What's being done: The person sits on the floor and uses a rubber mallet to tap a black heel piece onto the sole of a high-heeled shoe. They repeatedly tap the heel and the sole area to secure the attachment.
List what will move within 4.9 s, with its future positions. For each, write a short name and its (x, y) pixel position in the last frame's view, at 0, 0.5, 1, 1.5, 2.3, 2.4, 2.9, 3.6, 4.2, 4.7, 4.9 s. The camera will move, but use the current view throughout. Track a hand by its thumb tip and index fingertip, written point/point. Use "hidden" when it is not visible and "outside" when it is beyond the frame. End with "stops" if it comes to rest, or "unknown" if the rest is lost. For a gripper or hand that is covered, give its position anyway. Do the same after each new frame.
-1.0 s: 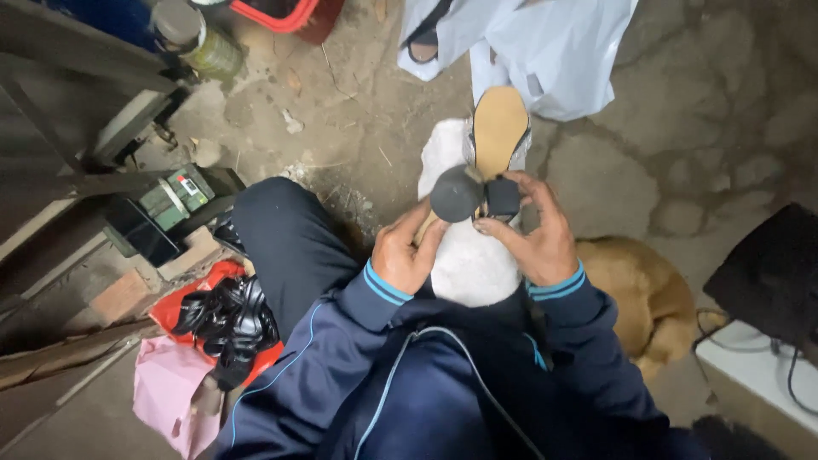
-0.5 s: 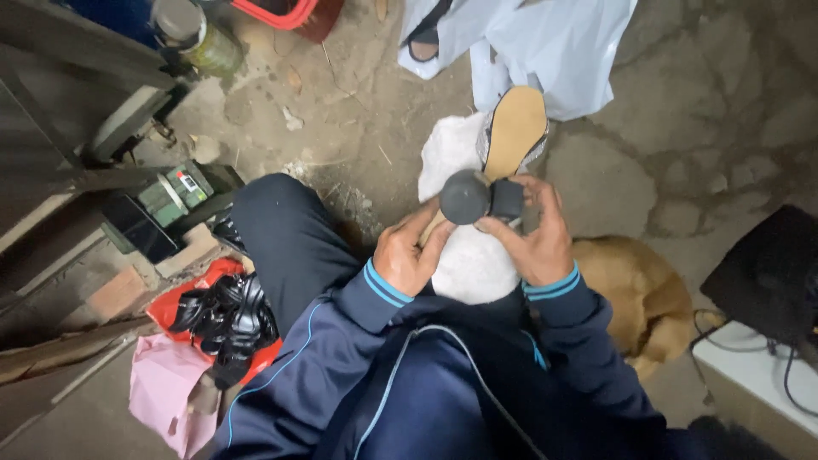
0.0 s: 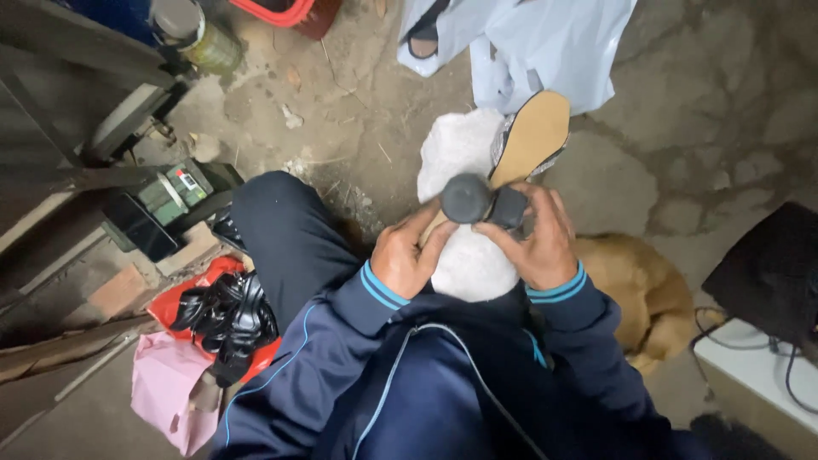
black rubber mallet with wooden handle: (463, 202) (468, 197) (468, 201) (469, 197) (447, 178) (454, 180) (460, 170) (445, 169) (444, 167) (451, 166) (465, 170)
high-heeled sandal with tan sole and black heel: (519, 158) (530, 166) (534, 176) (535, 209) (505, 210) (503, 210) (511, 211) (531, 216) (504, 212) (496, 213) (497, 218)
left hand: (454, 216)/(450, 189) (459, 220)/(451, 191) (460, 219)/(455, 189) (458, 216)/(454, 190) (438, 203)/(428, 171) (443, 203)/(431, 175) (450, 196)/(438, 166) (442, 198)/(434, 175) (439, 192)/(433, 173) (447, 195)/(438, 171) (453, 194)/(445, 165)
right hand: (477, 224)/(516, 185) (478, 222)/(522, 195) (479, 226)/(525, 201) (492, 239)/(509, 191) (483, 203)/(516, 194) (482, 207)/(518, 194) (498, 209)/(515, 172) (520, 196)/(543, 154) (497, 191)/(525, 136) (487, 198)/(515, 149) (490, 203)/(515, 150)

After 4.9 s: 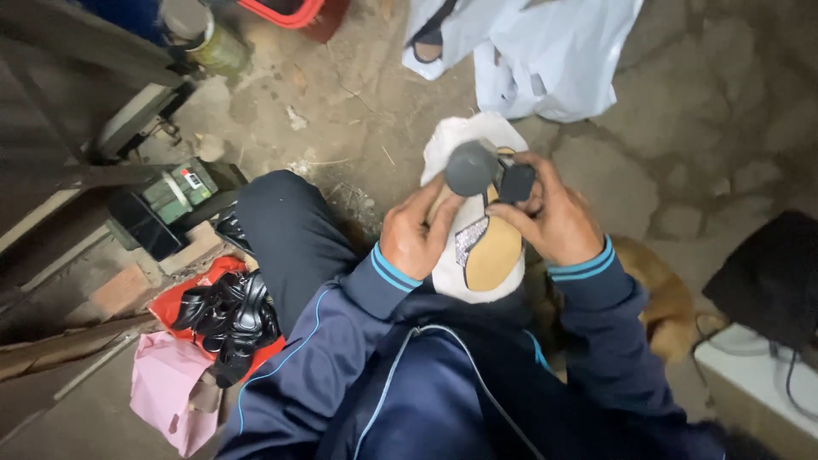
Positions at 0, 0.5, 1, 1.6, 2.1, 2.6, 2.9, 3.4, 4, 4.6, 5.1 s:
black rubber mallet with wooden handle: (468, 172) (463, 168) (462, 165) (469, 185) (459, 201) (469, 188) (471, 197) (480, 192) (459, 191) (451, 189) (450, 192)
high-heeled sandal with tan sole and black heel: (498, 220) (486, 212) (486, 215) (485, 218) (485, 218) (498, 192) (497, 191) (523, 190) (516, 195) (516, 204) (518, 206)
left hand: (457, 196)/(449, 168) (455, 197)/(448, 173) (454, 197)/(452, 174) (456, 210)/(455, 185) (451, 225)/(445, 198) (455, 218)/(446, 182) (458, 220)/(450, 190) (465, 218)/(461, 185) (451, 216)/(443, 186) (439, 215)/(433, 189) (450, 220)/(440, 195)
right hand: (492, 205)/(517, 154) (508, 188)/(525, 154) (508, 194)/(531, 160) (507, 197)/(523, 159) (507, 199)/(529, 167) (517, 175)/(554, 141) (509, 170)/(538, 119) (548, 165)/(586, 135) (545, 169)/(579, 141) (533, 189)/(572, 171) (540, 192)/(575, 191)

